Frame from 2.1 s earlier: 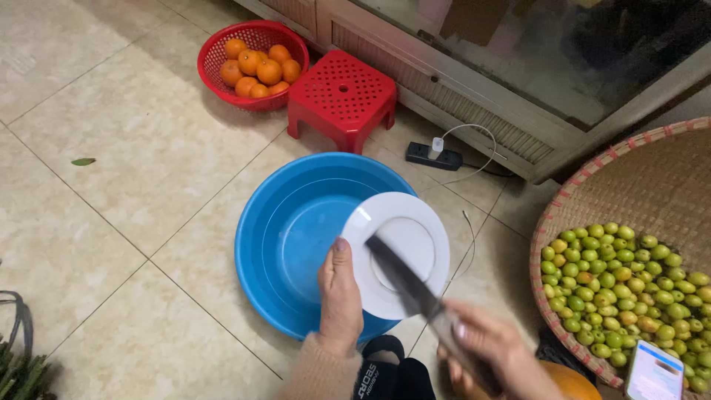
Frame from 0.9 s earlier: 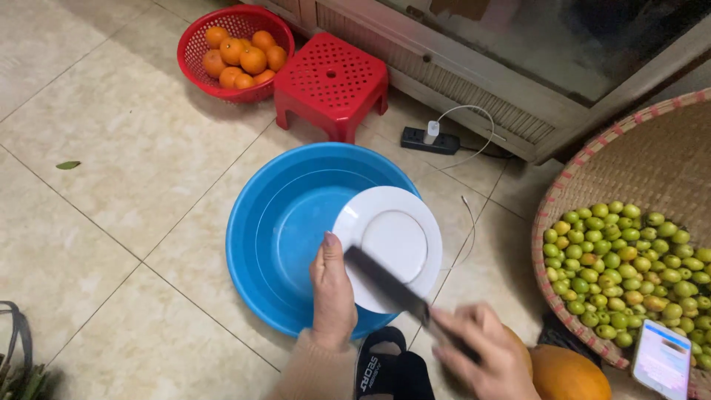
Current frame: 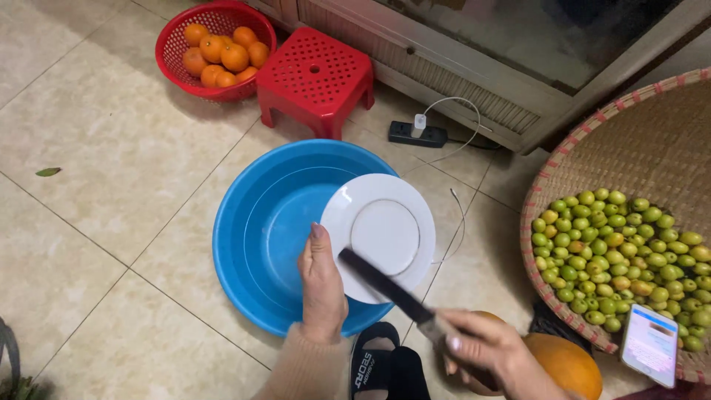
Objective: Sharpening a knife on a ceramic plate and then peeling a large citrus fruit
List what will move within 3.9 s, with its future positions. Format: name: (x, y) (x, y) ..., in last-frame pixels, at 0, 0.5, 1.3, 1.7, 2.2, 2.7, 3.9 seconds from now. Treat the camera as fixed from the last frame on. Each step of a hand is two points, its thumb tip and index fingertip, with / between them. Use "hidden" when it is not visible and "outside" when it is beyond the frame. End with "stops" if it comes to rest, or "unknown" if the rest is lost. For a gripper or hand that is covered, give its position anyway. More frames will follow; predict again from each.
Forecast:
white ceramic plate: (378, 237) (381, 237) (376, 231) (399, 240) (386, 235) (381, 231) (396, 233)
dark-bladed knife with wooden handle: (420, 317) (412, 283) (422, 314) (420, 211) (426, 293) (417, 309) (400, 209)
left hand: (314, 225)/(336, 211) (319, 227)/(321, 224) (315, 220)/(337, 209) (342, 227)/(367, 238) (321, 222)/(348, 209) (318, 217)/(342, 207) (333, 216)/(365, 216)
right hand: (449, 344)/(429, 322) (435, 325)/(434, 286) (443, 358)/(439, 316) (421, 237)/(424, 205) (456, 314)/(431, 302) (441, 356)/(438, 316) (416, 257)/(422, 220)

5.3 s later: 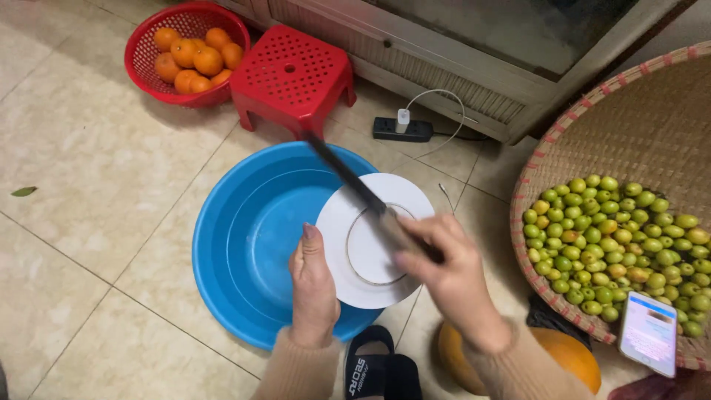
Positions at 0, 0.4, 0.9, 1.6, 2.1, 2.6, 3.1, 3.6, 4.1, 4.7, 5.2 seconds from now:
white ceramic plate: (374, 240) (356, 231) (360, 215) (366, 204) (366, 203) (369, 203) (361, 200) (364, 199) (370, 200) (363, 196) (346, 192)
dark-bladed knife with wooden handle: (378, 209) (455, 302) (443, 306) (424, 309) (410, 248) (428, 231) (428, 323) (416, 271) (413, 206) (422, 264) (409, 309)
left hand: (308, 225)/(343, 230) (284, 221)/(315, 204) (297, 223)/(308, 203) (335, 237)/(336, 215) (344, 240)/(343, 221) (348, 241)/(347, 220) (341, 239)/(337, 218) (342, 240)/(342, 220) (348, 240)/(349, 221) (341, 238)/(343, 218) (326, 230)/(326, 209)
right hand: (397, 257)/(403, 224) (498, 355)/(481, 299) (470, 335)/(453, 307) (447, 324)/(427, 306) (421, 286)/(423, 253) (446, 248)/(429, 233) (451, 345)/(433, 319) (429, 310)/(425, 280) (418, 235)/(418, 207) (440, 279)/(423, 265) (428, 346)/(419, 312)

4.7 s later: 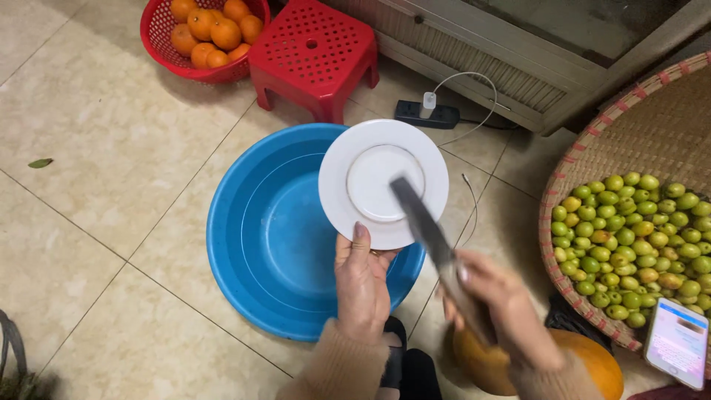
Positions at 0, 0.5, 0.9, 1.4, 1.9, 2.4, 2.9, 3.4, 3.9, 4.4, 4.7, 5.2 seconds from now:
white ceramic plate: (383, 183) (365, 178) (378, 179) (367, 177) (369, 178) (378, 181) (372, 180) (368, 179) (377, 180) (371, 176) (374, 179) (363, 174)
dark-bladed knife with wooden handle: (442, 258) (425, 304) (425, 185) (430, 292) (425, 273) (423, 184) (433, 283) (424, 280) (413, 177) (429, 267) (405, 189) (422, 232)
left hand: (359, 227)/(360, 206) (344, 218)/(343, 196) (353, 217)/(354, 202) (347, 219)/(343, 197) (349, 219)/(345, 198) (353, 219)/(355, 204) (351, 223)/(348, 199) (348, 221)/(344, 200) (355, 223)/(358, 205) (350, 219)/(350, 197) (349, 216)/(351, 201) (344, 217)/(342, 197)
right hand: (461, 275)/(442, 259) (443, 343)/(435, 308) (431, 216)/(433, 186) (447, 310)/(433, 287) (434, 310)/(435, 275) (425, 215)/(430, 181) (452, 301)/(433, 281) (437, 321)/(436, 284) (417, 220)/(425, 181) (449, 277)/(425, 265) (413, 226)/(419, 194) (441, 247)/(424, 228)

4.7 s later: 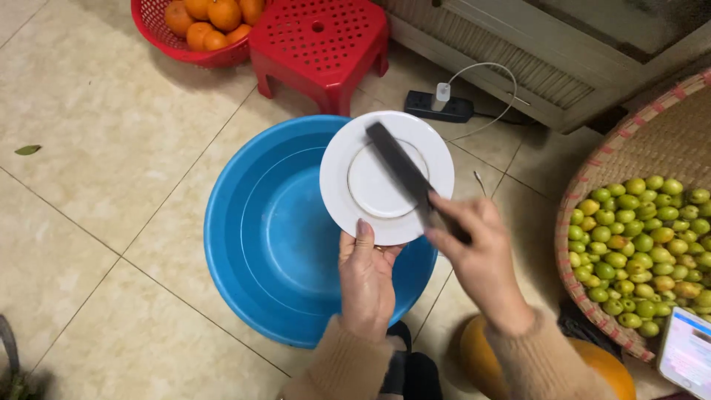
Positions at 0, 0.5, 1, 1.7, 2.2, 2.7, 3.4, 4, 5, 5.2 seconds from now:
white ceramic plate: (387, 178) (375, 173) (366, 169) (370, 169) (383, 172) (381, 169) (375, 171) (358, 146) (323, 33) (323, 44)
dark-bladed knife with wooden handle: (421, 190) (438, 238) (424, 299) (427, 298) (410, 187) (437, 259) (435, 278) (442, 297) (608, 328) (622, 310)
left hand: (360, 218)/(361, 201) (354, 221)/(351, 197) (346, 213)/(343, 188) (349, 215)/(346, 192) (361, 216)/(361, 193) (358, 216)/(356, 190) (353, 218)/(350, 196) (340, 187)/(332, 168) (309, 59)/(305, 60) (313, 73)/(311, 70)
right hand: (428, 231)/(436, 196) (459, 256)/(439, 232) (448, 340)/(434, 303) (443, 340)/(438, 303) (414, 228)/(422, 190) (459, 278)/(441, 256) (455, 295)/(434, 274) (458, 337)/(453, 299) (615, 372)/(619, 335) (634, 347)/(629, 312)

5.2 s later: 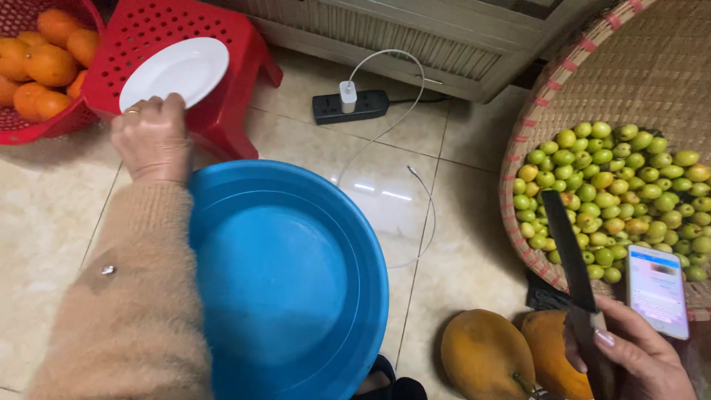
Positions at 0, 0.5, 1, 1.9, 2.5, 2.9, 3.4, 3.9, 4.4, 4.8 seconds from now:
dark-bladed knife with wooden handle: (581, 298) (578, 293) (578, 345) (507, 363) (497, 395) (485, 396) (488, 373) (480, 358) (472, 340) (450, 354)
yellow-orange pomelo with stem: (487, 356) (487, 356) (487, 356) (452, 363) (444, 353) (445, 352) (448, 347) (443, 343) (437, 340) (413, 349)
left hand: (176, 114)/(171, 113) (183, 129)/(178, 120) (324, 226)/(313, 175) (441, 365)/(401, 322) (452, 374)/(399, 303) (450, 370)/(397, 301) (454, 365)/(400, 300) (446, 359)/(399, 291) (437, 355)/(399, 289) (408, 364)/(366, 295)
right hand: (601, 339)/(588, 296) (600, 333)/(587, 289) (546, 359)/(560, 352) (493, 399)/(485, 364) outside outside (495, 386)/(485, 385) (483, 367)/(483, 340) (468, 350)/(463, 325) (441, 357)/(437, 335)

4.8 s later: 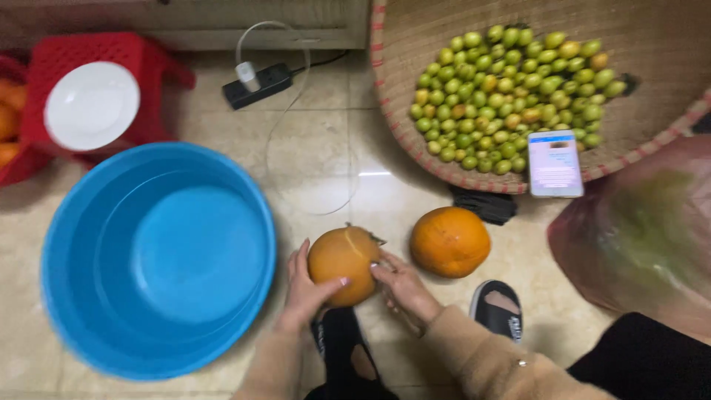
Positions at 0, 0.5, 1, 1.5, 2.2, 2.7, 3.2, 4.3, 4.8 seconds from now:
dark-bladed knife with wooden handle: (383, 264) (376, 269) (363, 250) (377, 251) (369, 242) (356, 238) (388, 278) (384, 268) (389, 270)
yellow-orange pomelo with stem: (345, 266) (335, 257) (325, 254) (339, 256) (327, 227) (317, 230) (353, 270) (346, 267) (346, 267)
left hand: (347, 281)/(306, 238) (344, 275)/(308, 228) (329, 271)/(298, 224) (338, 256)/(308, 226) (344, 247)/(309, 213) (330, 250)/(294, 215) (366, 287)/(333, 250) unknown
right hand: (371, 267)/(374, 255) (373, 277)/(377, 254) (361, 248)/(358, 236) (374, 243)/(372, 233) (363, 240)/(365, 230) (347, 227)/(350, 218) (384, 276)/(379, 263) (380, 266)/(378, 250) (384, 269)/(383, 252)

